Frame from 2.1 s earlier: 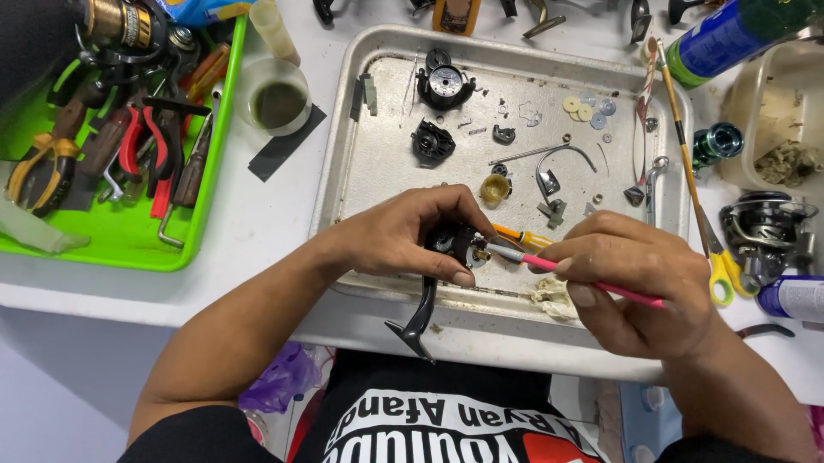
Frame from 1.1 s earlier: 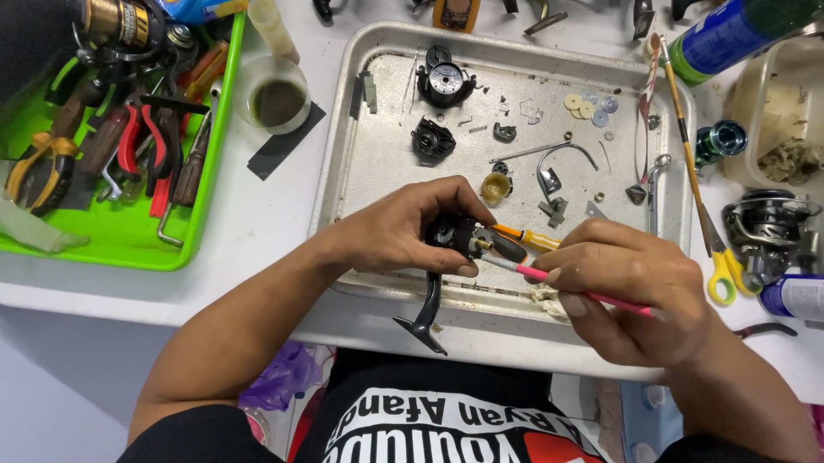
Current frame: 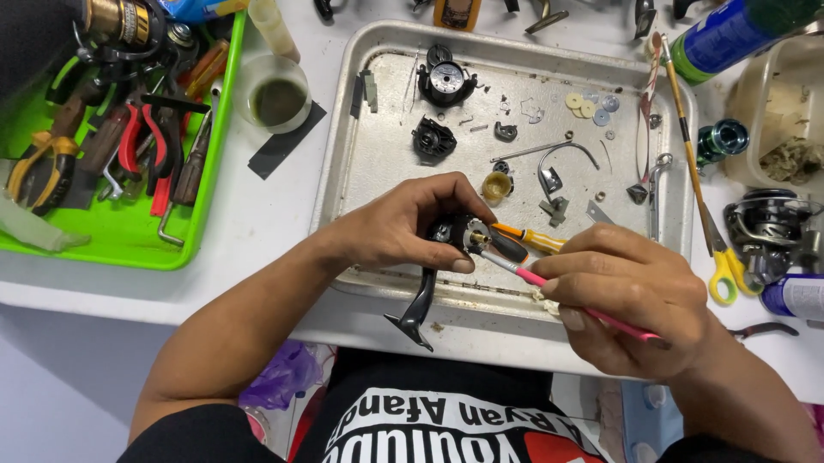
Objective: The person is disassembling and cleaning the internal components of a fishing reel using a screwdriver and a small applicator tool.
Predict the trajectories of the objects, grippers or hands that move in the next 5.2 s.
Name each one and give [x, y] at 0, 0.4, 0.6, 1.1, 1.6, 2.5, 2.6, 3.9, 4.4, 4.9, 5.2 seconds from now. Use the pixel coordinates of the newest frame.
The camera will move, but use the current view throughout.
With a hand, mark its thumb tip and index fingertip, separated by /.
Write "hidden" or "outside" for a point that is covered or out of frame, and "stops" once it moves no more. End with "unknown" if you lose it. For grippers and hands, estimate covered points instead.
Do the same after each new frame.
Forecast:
small pink-handled brush: [561, 293] [561, 294] [561, 294] [571, 277] [567, 270] [572, 269] [572, 271] [575, 232] [568, 255] [564, 263] [569, 266]
right hand: [570, 310]/[555, 287] [566, 311]/[547, 286] [566, 309]/[549, 288] [577, 288]/[564, 271] [564, 279]/[558, 266] [571, 271]/[555, 262] [576, 270]/[561, 261] [581, 231]/[562, 222] [561, 255]/[544, 246] [563, 258]/[544, 261] [565, 263]/[547, 263]

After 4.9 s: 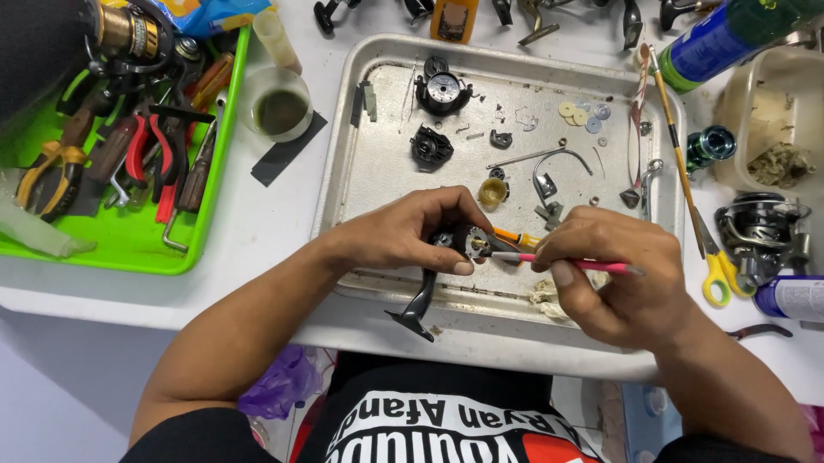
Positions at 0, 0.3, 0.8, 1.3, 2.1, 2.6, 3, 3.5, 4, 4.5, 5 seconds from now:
black fishing reel body: [453, 242] [452, 244] [449, 246] [450, 245] [460, 231] [460, 234] [461, 232] [432, 182] [451, 184] [443, 185] [439, 190]
small pink-handled brush: [559, 261] [563, 264] [560, 271] [567, 224] [527, 255] [524, 249] [524, 245] [599, 221] [623, 122] [567, 132] [559, 143]
left hand: [471, 270]/[486, 235] [465, 276]/[487, 240] [450, 277]/[472, 230] [462, 275]/[464, 225] [478, 247]/[486, 208] [480, 248]/[485, 212] [481, 248]/[484, 210] [454, 181]/[428, 153] [439, 208]/[458, 148] [447, 208]/[451, 133] [439, 211]/[446, 138]
right hand: [557, 256]/[540, 260] [559, 261]/[542, 261] [565, 276]/[552, 264] [571, 249]/[554, 217] [499, 237]/[505, 230] [491, 238]/[508, 231] [495, 240]/[505, 229] [556, 218]/[558, 169] [604, 150]/[600, 113] [524, 183]/[544, 125] [518, 191]/[537, 144]

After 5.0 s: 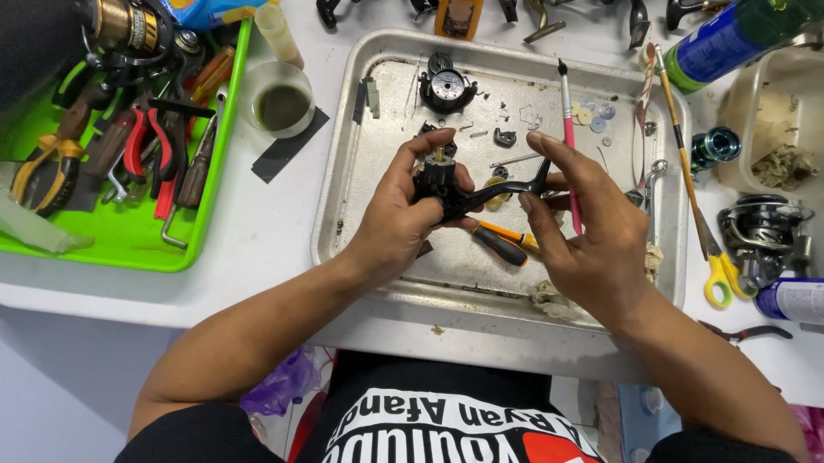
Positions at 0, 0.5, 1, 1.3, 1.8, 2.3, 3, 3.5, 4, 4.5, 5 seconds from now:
black fishing reel body: [445, 190] [445, 191] [444, 190] [447, 190] [454, 206] [450, 196] [462, 201] [462, 201] [463, 203] [457, 202] [427, 180]
small pink-handled brush: [569, 144] [568, 145] [568, 142] [571, 136] [566, 122] [583, 134] [499, 213] [498, 215] [497, 220] [666, 184] [565, 165]
left hand: [445, 211]/[452, 137] [445, 212]/[452, 139] [446, 211]/[453, 138] [440, 206]/[455, 138] [425, 147]/[496, 168] [423, 158]/[472, 167] [439, 219]/[485, 169] [440, 231]/[491, 170] [438, 239]/[493, 173] [435, 219]/[481, 165] [379, 141]/[446, 145]
right hand: [525, 192]/[546, 145] [524, 192]/[543, 146] [524, 192]/[547, 142] [526, 189]/[554, 133] [532, 182]/[548, 113] [520, 194]/[559, 131] [476, 236]/[481, 224] [476, 235]/[479, 224] [480, 236]/[480, 228] [653, 232]/[648, 195] [565, 155]/[564, 153]

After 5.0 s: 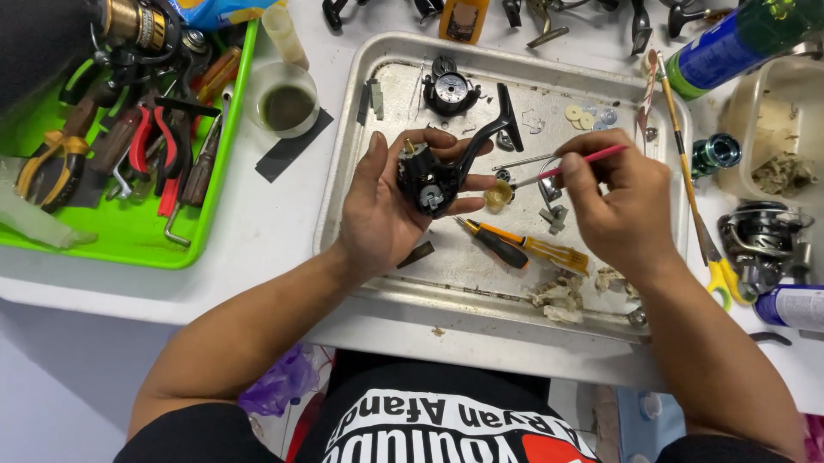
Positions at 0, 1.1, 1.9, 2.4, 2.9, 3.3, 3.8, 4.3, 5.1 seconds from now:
black fishing reel body: [430, 180] [434, 187] [436, 185] [446, 187] [463, 212] [462, 213] [465, 212] [465, 213] [458, 201]
small pink-handled brush: [566, 167] [538, 175] [534, 178] [612, 204] [552, 223] [545, 240] [527, 246] [527, 249] [588, 222]
left hand: [383, 140]/[450, 145] [391, 158]/[453, 151] [393, 150]/[457, 149] [409, 149]/[467, 153] [438, 173]/[474, 176] [440, 173]/[450, 178] [446, 177]/[452, 179] [445, 176]/[453, 181] [434, 167]/[447, 168]
right hand: [567, 157]/[566, 155] [527, 173]/[532, 172] [530, 176]/[528, 173] [631, 191]/[620, 190] [568, 220]/[553, 213] [551, 243]/[543, 230] [530, 254]/[523, 241] [535, 255]/[524, 242] [604, 215]/[594, 211]

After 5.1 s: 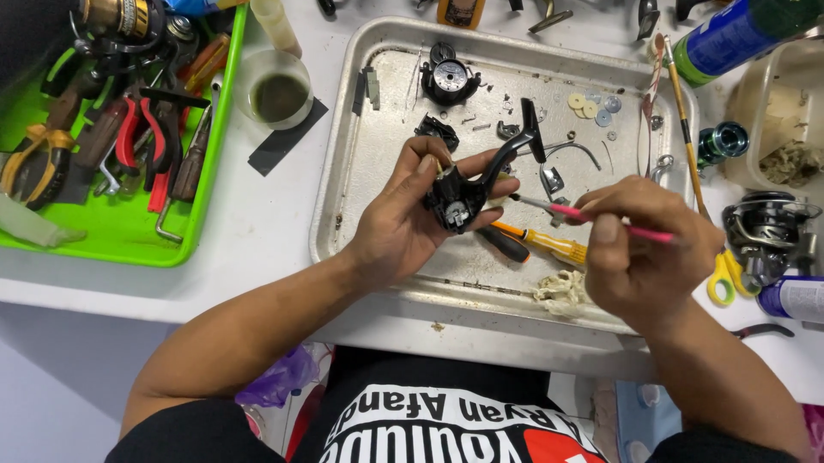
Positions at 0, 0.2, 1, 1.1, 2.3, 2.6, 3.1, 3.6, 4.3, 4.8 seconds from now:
black fishing reel body: [457, 197] [442, 181] [438, 178] [438, 178] [453, 192] [452, 197] [454, 198] stops
small pink-handled brush: [592, 219] [552, 183] [538, 181] [539, 182] [576, 226] [526, 236] [516, 242] [521, 240] [523, 238] [526, 234]
small yellow grease cup: [500, 189] [500, 189] [503, 194] [504, 195] [517, 207] stops
left hand: [432, 162]/[446, 162] [415, 147]/[424, 143] [408, 143]/[418, 139] [408, 143]/[418, 139] [429, 160]/[434, 155] [430, 161]/[438, 159] [429, 160]/[441, 161] [430, 160]/[441, 164] stops
right hand: [609, 212]/[599, 207] [550, 179]/[548, 178] [531, 183]/[526, 181] [533, 186]/[526, 180] [601, 229]/[586, 225] [534, 244]/[535, 225] [518, 250]/[520, 228] [526, 249]/[527, 227] [535, 243]/[528, 228] [537, 240]/[527, 225]

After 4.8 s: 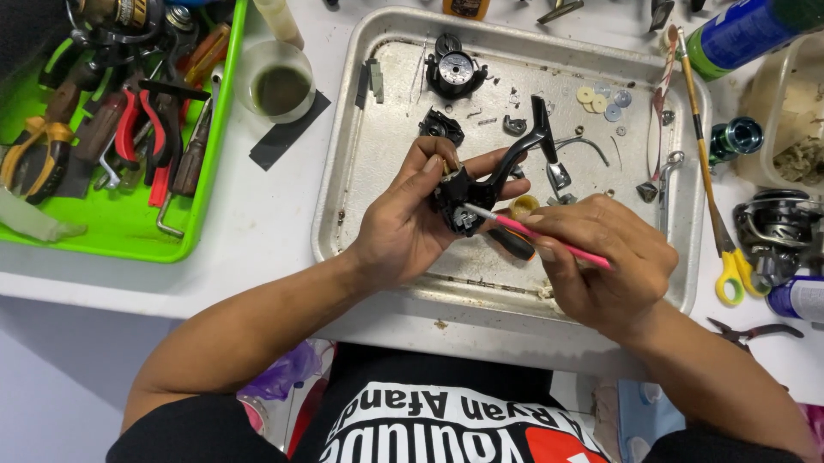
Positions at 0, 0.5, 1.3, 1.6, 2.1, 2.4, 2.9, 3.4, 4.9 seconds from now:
black fishing reel body: [462, 202] [462, 202] [465, 203] [466, 204] [467, 207] [468, 207] [468, 207] [469, 207] [455, 187]
small pink-handled brush: [533, 235] [541, 239] [538, 238] [540, 234] [548, 233] [545, 234] [542, 236] [538, 248] [548, 199]
left hand: [439, 159]/[452, 164] [439, 159]/[453, 166] [445, 165]/[452, 165] [444, 165]/[454, 169] [446, 166]/[455, 173] [446, 168]/[458, 172] [448, 169]/[460, 172] [447, 168]/[460, 174] [429, 153]/[433, 150]
right hand: [545, 242]/[534, 226] [555, 245]/[546, 229] [541, 246]/[532, 230] [548, 243]/[535, 224] [550, 236]/[543, 223] [549, 239]/[540, 223] [549, 243]/[534, 227] [539, 255]/[529, 238] [539, 198]/[540, 196]

